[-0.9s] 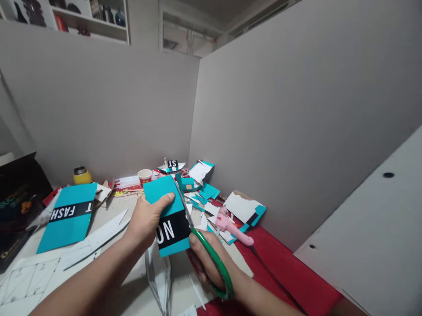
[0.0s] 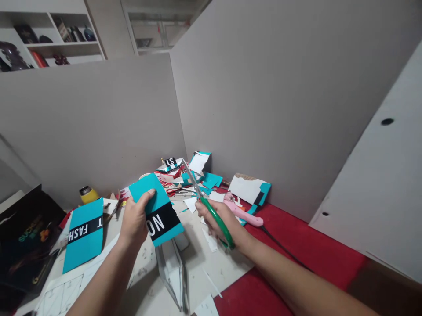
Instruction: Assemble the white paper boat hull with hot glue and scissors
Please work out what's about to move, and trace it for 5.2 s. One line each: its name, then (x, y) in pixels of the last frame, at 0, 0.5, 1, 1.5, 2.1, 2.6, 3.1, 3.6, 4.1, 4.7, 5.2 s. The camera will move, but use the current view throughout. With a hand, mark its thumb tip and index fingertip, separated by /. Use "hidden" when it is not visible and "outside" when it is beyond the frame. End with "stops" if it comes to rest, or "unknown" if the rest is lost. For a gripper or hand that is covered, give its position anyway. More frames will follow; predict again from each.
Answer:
teal cardboard piece with black "ON" stripe: (156, 209) (185, 239) (194, 222) (144, 189) (151, 187) (157, 193) (162, 191) (143, 191) (147, 193) (154, 198) (166, 204)
scissors with green and orange handles: (202, 198) (211, 201) (231, 193) (221, 198) (216, 198) (217, 217) (217, 208) (208, 224) (197, 225) (203, 234) (204, 230)
left hand: (156, 189)/(154, 186) (188, 209)/(187, 208) (203, 222)/(202, 215) (145, 181)/(146, 181) (152, 188)/(150, 184) (158, 190)/(155, 186) (161, 191)/(160, 190) (139, 187)/(138, 184) (142, 190)/(144, 184) (164, 199)/(164, 192) (173, 204)/(174, 197)
right hand: (193, 205)/(202, 217) (196, 221)/(200, 226) (210, 206)/(211, 212) (204, 214)/(206, 214) (208, 215)/(209, 216) (226, 223)/(234, 223) (223, 219)/(228, 216) (210, 243)/(206, 237) (201, 246)/(202, 243) (203, 249)/(208, 254) (203, 244)/(209, 250)

